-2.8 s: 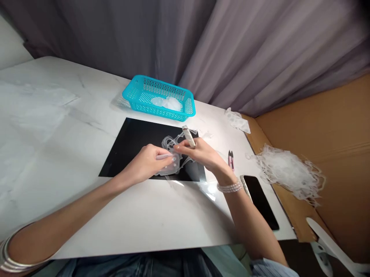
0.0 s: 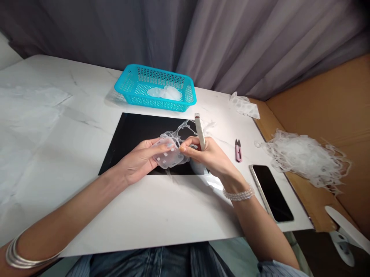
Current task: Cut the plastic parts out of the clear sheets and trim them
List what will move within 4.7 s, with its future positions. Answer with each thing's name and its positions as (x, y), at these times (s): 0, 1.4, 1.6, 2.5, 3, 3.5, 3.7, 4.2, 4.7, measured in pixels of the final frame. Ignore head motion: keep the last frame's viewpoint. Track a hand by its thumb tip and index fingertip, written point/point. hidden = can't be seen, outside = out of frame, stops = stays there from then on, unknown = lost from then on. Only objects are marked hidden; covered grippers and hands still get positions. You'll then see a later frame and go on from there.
white craft knife: (201, 133) (199, 143) (188, 148) (194, 138) (200, 139) (193, 142) (194, 144) (183, 150) (215, 133)
translucent plastic part: (169, 152) (169, 156) (169, 160) (169, 166) (169, 172) (160, 165) (159, 164) (158, 169) (168, 168)
stringy plastic sheet offcut: (185, 134) (184, 134) (183, 133) (178, 138) (177, 140) (178, 139) (177, 139) (181, 139) (181, 142)
left hand: (174, 144)/(177, 143) (180, 158)/(178, 149) (181, 165)/(182, 155) (182, 163)/(180, 165) (182, 171)/(180, 181) (174, 159)/(174, 163) (175, 159)/(174, 164) (175, 168)/(174, 170) (180, 163)/(187, 164)
right hand: (179, 145)/(181, 152) (185, 153)/(185, 160) (185, 154)/(184, 160) (188, 149)/(187, 153) (183, 151)/(183, 152) (174, 156)/(179, 159) (175, 157)/(178, 160) (180, 155)/(178, 161) (194, 141)/(191, 144)

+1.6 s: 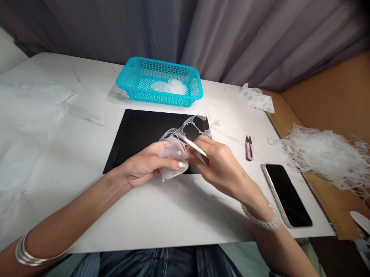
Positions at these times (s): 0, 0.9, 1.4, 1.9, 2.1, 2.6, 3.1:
white craft knife: (194, 147) (200, 136) (207, 136) (200, 141) (201, 143) (188, 148) (225, 130)
translucent plastic part: (173, 160) (174, 167) (174, 173) (164, 165) (163, 164) (163, 169) (173, 168)
stringy plastic sheet offcut: (188, 131) (183, 135) (182, 138) (184, 137) (183, 137) (187, 136) (187, 140)
left hand: (187, 165)/(188, 154) (188, 163)/(185, 165) (188, 171)/(186, 182) (180, 159)/(179, 162) (180, 159)/(179, 163) (181, 167)/(179, 170) (186, 164)/(193, 165)
right hand: (191, 153)/(190, 159) (194, 147)/(193, 151) (189, 150)/(189, 151) (179, 156)/(184, 159) (180, 156)/(184, 159) (185, 154)/(184, 160) (201, 139)/(198, 142)

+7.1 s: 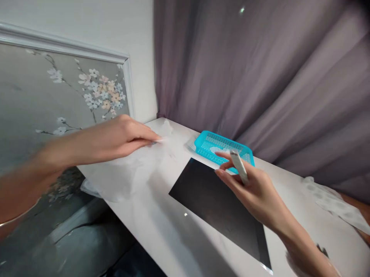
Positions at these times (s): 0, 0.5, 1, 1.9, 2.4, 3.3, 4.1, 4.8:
white craft knife: (240, 168) (259, 202) (267, 224) (265, 202) (259, 203) (253, 215) (280, 207) (309, 214)
clear molded plastic sheet: (136, 162) (198, 182) (219, 194) (204, 210) stops
translucent plastic part: hidden hidden hidden hidden hidden (239, 190) (254, 193) (254, 192)
right hand: (218, 169)/(214, 156) (243, 206)/(250, 211) (278, 225)/(262, 215) (242, 187)/(240, 191) (238, 188)/(236, 196) (236, 196)/(231, 194) (259, 192)/(254, 188) (288, 192)/(276, 186)

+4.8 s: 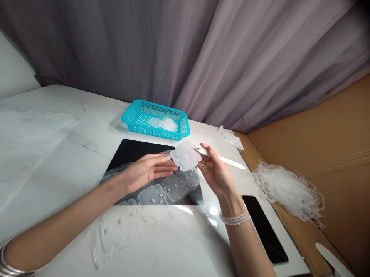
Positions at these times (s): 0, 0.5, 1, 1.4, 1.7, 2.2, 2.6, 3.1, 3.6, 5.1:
white craft knife: (221, 158) (216, 163) (211, 162) (208, 163) (208, 164) (210, 163) (212, 162) (203, 156) (218, 138) (196, 210)
clear molded plastic sheet: (145, 198) (145, 198) (145, 198) (145, 198) (145, 198) (145, 198) (145, 198) (145, 198) (145, 198) (137, 197)
translucent plastic part: (186, 156) (187, 161) (170, 165) (171, 167) (172, 167) (169, 164) (171, 167) (172, 158) (167, 124) hidden
left hand: (171, 158)/(176, 156) (162, 152)/(171, 159) (159, 149)/(175, 158) (160, 149)/(176, 160) (160, 150)/(174, 159) (154, 149)/(172, 157) (156, 150)/(175, 159) (154, 153)/(165, 158) (172, 178)/(180, 175) (176, 198)/(185, 190)
right hand: (209, 146)/(202, 144) (199, 152)/(189, 152) (215, 148)/(194, 152) (210, 150)/(191, 153) (211, 150)/(192, 154) (213, 149)/(192, 152) (216, 153)/(198, 154) (203, 144)/(187, 147) (218, 128)/(200, 130) (186, 188)/(176, 178)

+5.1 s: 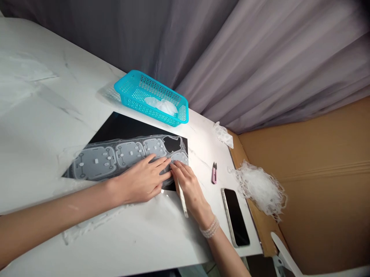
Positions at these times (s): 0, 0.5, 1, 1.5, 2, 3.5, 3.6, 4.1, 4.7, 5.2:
white craft knife: (182, 195) (259, 184) (214, 162) (208, 165) (206, 166) (204, 163) (204, 164) (213, 165) (214, 166) (213, 129)
translucent plastic part: (179, 159) (229, 165) (176, 150) (173, 156) (174, 156) (170, 166) (171, 166) (179, 159) (166, 166) (182, 116)
left hand: (163, 182)/(173, 176) (162, 181)/(177, 173) (165, 150)/(171, 147) (163, 154)/(167, 152) (157, 141)/(165, 150) (155, 145)/(158, 152) (154, 144)/(160, 152) (162, 158)/(162, 149) (152, 140)/(170, 154) (153, 140)/(161, 144)
right hand: (174, 174)/(166, 163) (246, 165)/(246, 163) (203, 148)/(196, 144) (207, 150)/(192, 149) (212, 152)/(189, 150) (210, 152)/(191, 153) (210, 152)/(191, 153) (217, 152)/(199, 153) (221, 152)/(200, 153) (212, 118)/(197, 114)

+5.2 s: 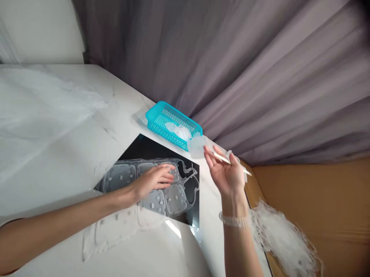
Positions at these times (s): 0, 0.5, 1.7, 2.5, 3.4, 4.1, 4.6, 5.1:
white craft knife: (228, 162) (225, 172) (181, 194) (236, 188) (212, 193) (205, 202) (216, 195) (210, 194)
clear molded plastic sheet: (139, 199) (139, 199) (138, 194) (146, 193) (142, 188) stops
translucent plastic part: (199, 146) (181, 132) hidden hidden hidden hidden hidden hidden
translucent plastic part: (169, 168) (169, 168) (169, 168) (209, 174) (180, 180) (167, 183) (169, 187) (168, 187)
left hand: (172, 165)/(177, 169) (173, 202)/(182, 187) (154, 190)/(162, 176) (151, 187)/(163, 175) (172, 179)/(176, 182) (164, 161)/(180, 178) stops
right hand: (227, 151)/(213, 146) (223, 157)/(207, 155) (167, 175)/(162, 176) (221, 175)/(217, 173) (204, 177)/(197, 173) (211, 183)/(182, 185) (219, 181)/(200, 179) (212, 181)/(195, 179)

